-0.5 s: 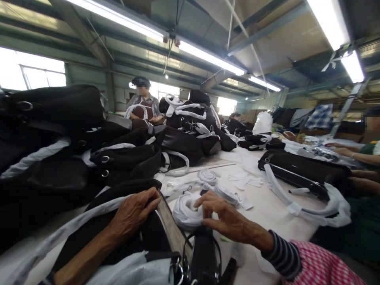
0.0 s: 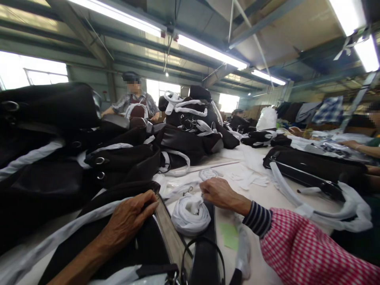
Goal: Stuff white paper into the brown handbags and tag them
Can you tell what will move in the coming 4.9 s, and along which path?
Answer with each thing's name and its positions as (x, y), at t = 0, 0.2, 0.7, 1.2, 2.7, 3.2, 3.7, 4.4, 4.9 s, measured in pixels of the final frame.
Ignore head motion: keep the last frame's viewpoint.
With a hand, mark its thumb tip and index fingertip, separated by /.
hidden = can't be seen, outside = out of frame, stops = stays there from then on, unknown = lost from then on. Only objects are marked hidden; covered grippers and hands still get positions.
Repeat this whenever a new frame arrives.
dark brown handbag with wrapped handles: (134, 245) (133, 246) (132, 248) (133, 247) (131, 258) stops
coiled white-wrapped strap: (191, 215) (191, 215) (191, 215) (191, 214) (185, 232) (192, 231) stops
right hand: (208, 194)/(207, 196) (206, 194)/(206, 196) (202, 193)/(200, 195) (187, 194)/(186, 191) (164, 210)/(162, 212) (174, 204)/(173, 207) (174, 206)/(174, 209) stops

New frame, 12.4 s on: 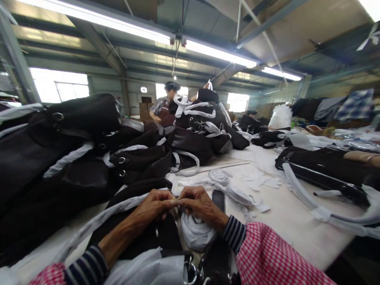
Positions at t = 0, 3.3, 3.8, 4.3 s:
dark brown handbag with wrapped handles: (145, 245) (119, 207) (143, 176) (139, 160)
coiled white-wrapped strap: (197, 229) (161, 219) (193, 143) hidden
right hand: (175, 202)/(179, 206) (178, 249)/(202, 237) (215, 152)/(218, 157) (204, 125)/(202, 128)

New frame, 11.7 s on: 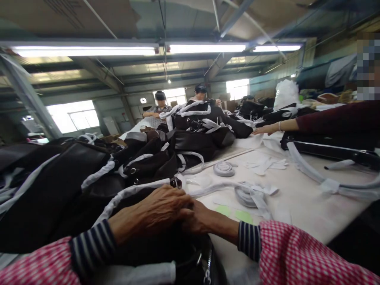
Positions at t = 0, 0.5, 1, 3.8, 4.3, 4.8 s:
dark brown handbag with silver zipper: (157, 245) (151, 248) (153, 252) hidden (145, 233) (141, 239)
light green paper tag: (223, 211) (223, 211) (223, 211) (223, 211) (218, 221) (217, 212)
right hand: (180, 225)/(172, 220) (181, 214)/(178, 210) (175, 210)/(173, 205) (226, 173)/(231, 177) (227, 222)/(227, 224) (219, 205)/(221, 211)

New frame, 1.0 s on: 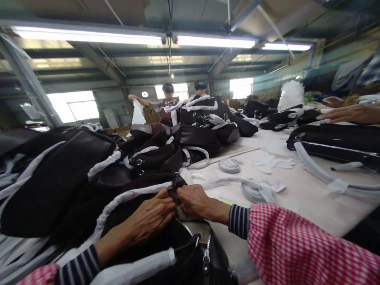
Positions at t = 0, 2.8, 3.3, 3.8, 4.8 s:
dark brown handbag with silver zipper: (160, 241) hidden (156, 222) (152, 228) (150, 228)
light green paper tag: (227, 203) (227, 203) (227, 214) (225, 206) hidden
right hand: (182, 202)/(180, 198) (240, 166)/(245, 171) (237, 216)/(235, 218) (228, 199)/(229, 205) (178, 213)/(184, 213)

